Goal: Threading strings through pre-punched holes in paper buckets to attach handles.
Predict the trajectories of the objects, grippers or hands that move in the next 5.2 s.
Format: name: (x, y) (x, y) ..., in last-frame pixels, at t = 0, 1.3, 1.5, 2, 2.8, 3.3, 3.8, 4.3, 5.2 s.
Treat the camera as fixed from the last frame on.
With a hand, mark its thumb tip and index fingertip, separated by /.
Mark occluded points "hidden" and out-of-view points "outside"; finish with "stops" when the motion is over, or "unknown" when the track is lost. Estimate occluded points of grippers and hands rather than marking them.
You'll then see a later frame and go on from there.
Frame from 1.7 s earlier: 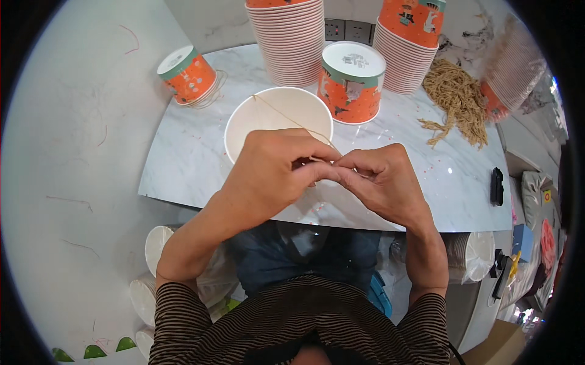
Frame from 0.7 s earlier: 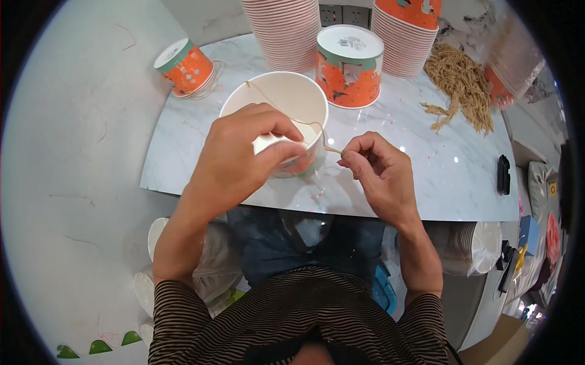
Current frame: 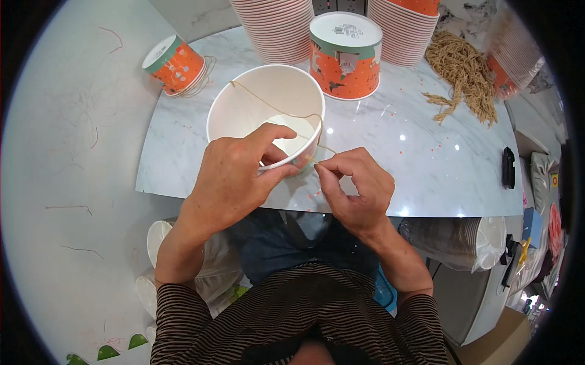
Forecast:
orange paper bucket: (270, 123) (276, 117) (273, 115) (280, 125) (268, 102) stops
tan twine string: (309, 116) (313, 116) (311, 118) (325, 116) (302, 100) (317, 105) (325, 109) (314, 98) (303, 106)
left hand: (289, 169)/(288, 137) (289, 155)/(300, 128) (293, 148)/(307, 135) (271, 116)/(274, 124) (305, 133)/(304, 134) (308, 120)/(309, 132) (313, 124)/(313, 126) (313, 157)/(316, 129) (289, 156)/(290, 150)
right hand: (319, 168)/(324, 162) (312, 163)/(317, 155) (312, 162)/(317, 154) (318, 159)/(319, 150) (327, 133)/(322, 126) (329, 145)/(325, 131) (326, 141)/(327, 132) (327, 154)/(329, 149) (308, 150)/(298, 132)

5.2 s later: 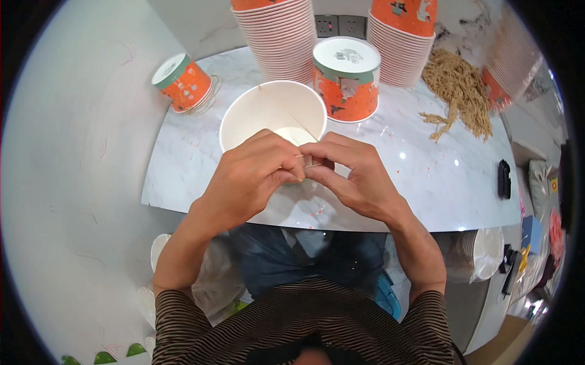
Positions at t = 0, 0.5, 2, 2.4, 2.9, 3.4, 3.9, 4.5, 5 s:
orange paper bucket: (274, 121) (274, 121) (274, 121) (274, 121) (274, 121) (292, 121) (300, 138) (286, 191) (276, 223)
tan twine string: (306, 130) (303, 136) (311, 136) (313, 134) (330, 125) (330, 117) (355, 105) (311, 154) (321, 174)
left hand: (294, 176)/(294, 171) (278, 166)/(276, 162) (301, 160)/(297, 133) (302, 172)/(301, 135) (284, 166)/(289, 142) (310, 161)/(323, 136) (295, 160)/(308, 138) (278, 156)/(288, 128) (290, 178)/(302, 169)
right hand: (310, 171)/(302, 154) (304, 176)/(302, 168) (313, 176)/(315, 163) (321, 168)/(322, 163) (332, 164)/(331, 161) (341, 158)/(341, 155) (371, 129)/(368, 120) (319, 209)/(328, 182) (323, 187)/(322, 183)

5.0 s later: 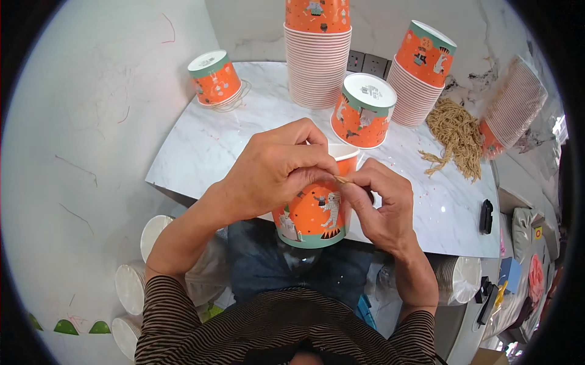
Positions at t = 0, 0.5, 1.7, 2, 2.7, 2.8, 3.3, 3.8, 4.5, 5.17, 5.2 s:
orange paper bucket: (314, 201) (309, 215) (217, 40) (210, 54) (216, 74) stops
orange paper bucket: (364, 110) (364, 110) (364, 110) (364, 110) (364, 110) (364, 110) (364, 110) (357, 109) (348, 116) (358, 135) (358, 135)
tan twine string: (341, 179) (326, 176) hidden hidden (234, 100) (234, 100) (234, 100) hidden hidden hidden hidden
left hand: (318, 175)/(332, 168) (286, 158)/(289, 153) (203, 118)/(196, 107) (217, 123)/(211, 106) (214, 120)/(212, 105) (214, 120)/(213, 106) (208, 119)/(208, 106) (217, 115)/(219, 105) (335, 113)/(336, 111) (382, 201)/(394, 189) (384, 210)/(397, 199)
right hand: (345, 187)/(344, 183) (357, 211)/(359, 200) (248, 12)/(249, 21) (229, 25)/(232, 32) (231, 50)/(235, 56) (231, 50)/(235, 56) (237, 53)/(245, 68) (371, 102)/(374, 90) (386, 137)/(383, 137) (436, 156)/(437, 154) (435, 156)/(436, 154)

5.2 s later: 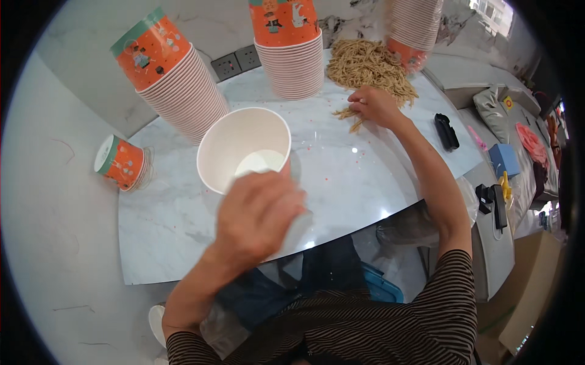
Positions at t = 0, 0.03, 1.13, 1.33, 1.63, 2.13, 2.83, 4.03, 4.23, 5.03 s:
tan twine string: hidden hidden (359, 99) (361, 102) (367, 99) (367, 99) (359, 107) (349, 189) (305, 211) (309, 228)
left hand: (297, 208)/(297, 195) (307, 214)/(308, 201) (359, 99)/(356, 98) (351, 105)/(346, 108) (360, 97)/(349, 91) (357, 89)/(355, 92) (354, 89)/(359, 91) (278, 231)/(283, 210) (267, 228)/(282, 210) (248, 189)/(249, 170)
right hand: (353, 104)/(353, 101) (352, 105)/(352, 102) (366, 95)/(363, 98) (372, 89)/(368, 91) (379, 84)/(374, 86) (377, 87)/(373, 91) (363, 95)/(357, 95) (285, 230)/(266, 205) (274, 227)/(269, 228) (292, 200)/(290, 203)

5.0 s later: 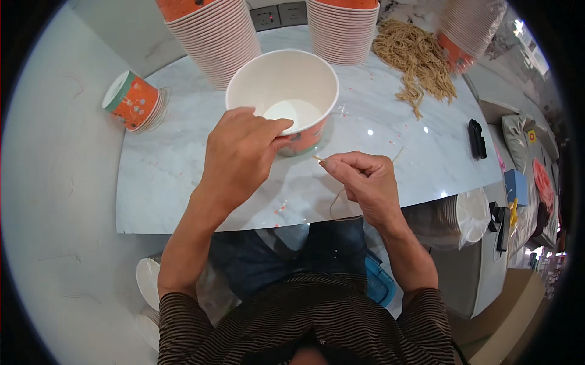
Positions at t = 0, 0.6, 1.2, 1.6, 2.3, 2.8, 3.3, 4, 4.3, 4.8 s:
orange paper bucket: (284, 102) (269, 117) (271, 115) (276, 113) stops
tan twine string: (337, 198) (348, 167) (343, 160) (342, 155) (342, 161) (341, 161) (337, 159) (336, 153) (333, 154) (330, 151)
left hand: (280, 142)/(288, 120) (289, 160)/(292, 126) (292, 159)/(295, 123) (293, 149)/(299, 119) (284, 140)/(305, 120) (288, 141)/(307, 125) (298, 141)/(307, 135) (295, 135)/(294, 134) (289, 142)/(301, 124) (300, 138)/(301, 139)
right hand: (327, 164)/(322, 167) (329, 159)/(330, 153) (324, 153)/(325, 146) (326, 149)/(326, 145) (321, 149)/(323, 142) (321, 149)/(324, 146) (319, 150)/(322, 145) stops

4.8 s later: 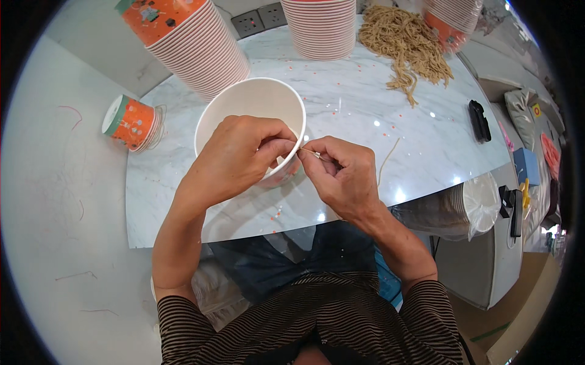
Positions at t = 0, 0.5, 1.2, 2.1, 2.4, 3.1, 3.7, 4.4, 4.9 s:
orange paper bucket: (254, 123) (260, 135) (255, 128) stops
tan twine string: (316, 154) (310, 147) (277, 142) (292, 126) (301, 146) (318, 134) (320, 135) (316, 151) (319, 158)
left hand: (283, 146)/(286, 146) (234, 129)/(235, 136) (259, 143)/(263, 136) (269, 138)/(272, 137) (270, 130)/(274, 128) (306, 131)/(310, 133) (306, 135)/(301, 142) (306, 161)/(318, 131) (297, 154)/(306, 146)
right hand: (306, 157)/(305, 151) (303, 151)/(307, 121) (277, 142)/(277, 139) (279, 144)/(278, 138) (276, 144)/(271, 138) (334, 125)/(337, 98) (349, 116)/(327, 116) (321, 161)/(322, 161) (328, 152)/(319, 155)

